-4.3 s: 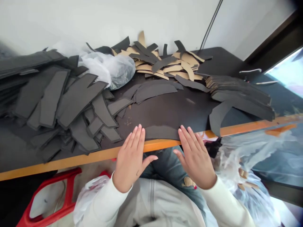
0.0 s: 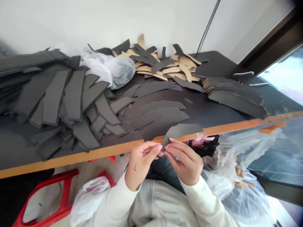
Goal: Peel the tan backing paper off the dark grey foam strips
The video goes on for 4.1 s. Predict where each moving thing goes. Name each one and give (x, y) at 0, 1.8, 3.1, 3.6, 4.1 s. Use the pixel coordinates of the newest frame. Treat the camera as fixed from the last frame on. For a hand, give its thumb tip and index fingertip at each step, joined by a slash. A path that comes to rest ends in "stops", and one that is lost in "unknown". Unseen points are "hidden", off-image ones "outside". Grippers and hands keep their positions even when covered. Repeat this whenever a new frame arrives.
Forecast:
dark grey adhesive foam strip: (182, 131) (192, 136) (169, 184) (167, 163) (166, 148)
tan backing paper: hidden (155, 139) (167, 154) (203, 149) hidden
left hand: (162, 145)/(163, 147) (136, 141)/(126, 141) (164, 157)/(164, 166) unknown

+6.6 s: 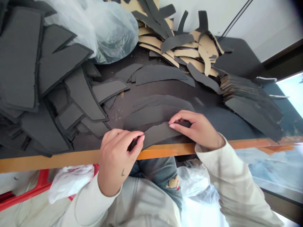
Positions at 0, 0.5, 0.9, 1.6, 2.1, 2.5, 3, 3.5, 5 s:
dark grey adhesive foam strip: (159, 133) (158, 133) (158, 133) (156, 137) (157, 136) (156, 137) (165, 135) (161, 138) (159, 144)
left hand: (141, 137)/(142, 137) (141, 136)/(142, 137) (140, 136)/(141, 136) (138, 141)/(132, 144) (133, 147)/(136, 147) (126, 148)/(125, 138) (179, 161)/(165, 132) (150, 165)/(143, 140) (159, 174)/(159, 147)
right hand: (170, 124)/(170, 126) (171, 124)/(168, 126) (171, 124)/(164, 125) (170, 125)/(164, 126) (170, 126)/(164, 126) (170, 126)/(164, 126) (170, 127)/(164, 126) (177, 129)/(177, 114) (169, 143)/(170, 130)

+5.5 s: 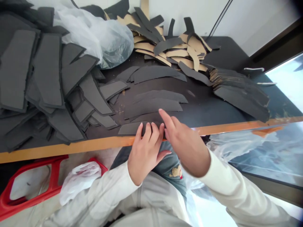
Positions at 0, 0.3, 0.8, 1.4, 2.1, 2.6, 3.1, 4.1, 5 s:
dark grey adhesive foam strip: (151, 129) (151, 130) (154, 131) (156, 130) (149, 131) (157, 135) (147, 153) (44, 75) (44, 75)
curved dark grey foam strip: hidden hidden hidden hidden (149, 133) (157, 137) (147, 154) (45, 78) (45, 78)
curved dark grey foam strip: (154, 107) (154, 107) (154, 107) (154, 107) (154, 107) (154, 107) (154, 107) (154, 107) (168, 124)
dark grey adhesive foam strip: hidden hidden hidden hidden hidden hidden (265, 97) (265, 97) (248, 95)
left hand: (168, 151)/(161, 127) (167, 148)/(162, 125) (166, 146)/(167, 125) (165, 143)/(168, 123) (172, 147)/(181, 135) (150, 151)/(151, 130) (107, 165)/(124, 150) (143, 141)/(150, 127) (141, 136)/(156, 127)
right hand: (168, 130)/(160, 114) (195, 118)/(203, 98) (180, 130)/(183, 137) (178, 131)/(183, 138) (193, 144)/(201, 155) (166, 149)/(170, 129) (168, 140)/(168, 115) (188, 124)/(183, 114) (221, 94)/(220, 88)

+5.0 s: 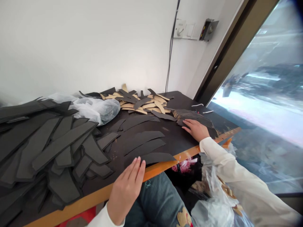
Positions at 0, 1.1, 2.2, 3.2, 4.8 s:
curved dark grey foam strip: (154, 158) (147, 159) stops
dark grey adhesive foam strip: (196, 124) (191, 127) (151, 160) (157, 201) (168, 181)
tan backing paper: hidden (190, 126) (151, 166) (148, 173) hidden
left hand: (133, 174)/(144, 163) (155, 182)/(161, 176) (147, 173)/(149, 179) (143, 187)/(147, 188) (149, 194)/(165, 198)
right hand: (184, 126)/(183, 122) (203, 146)/(203, 147) (158, 186)/(162, 186) outside/(172, 226) (201, 174)/(212, 185)

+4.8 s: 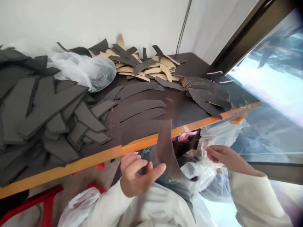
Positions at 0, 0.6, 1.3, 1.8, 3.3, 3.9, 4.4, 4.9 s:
dark grey adhesive foam strip: (168, 154) (152, 167) (142, 130) (142, 130) (140, 132) (139, 133) (149, 130) (152, 129)
left hand: (146, 161)/(161, 167) (132, 172)/(135, 178) (129, 132)/(128, 135) (129, 132)/(128, 135) (129, 133)/(128, 136) (128, 136)/(120, 140) (158, 154)/(146, 127) (154, 154)/(146, 129)
right hand: (202, 145)/(209, 155) (167, 158)/(167, 156) (148, 124)/(151, 124) (147, 125)/(150, 125) (146, 128)/(152, 125) (145, 128)/(152, 124) (148, 126)/(150, 124) (175, 109)/(178, 110)

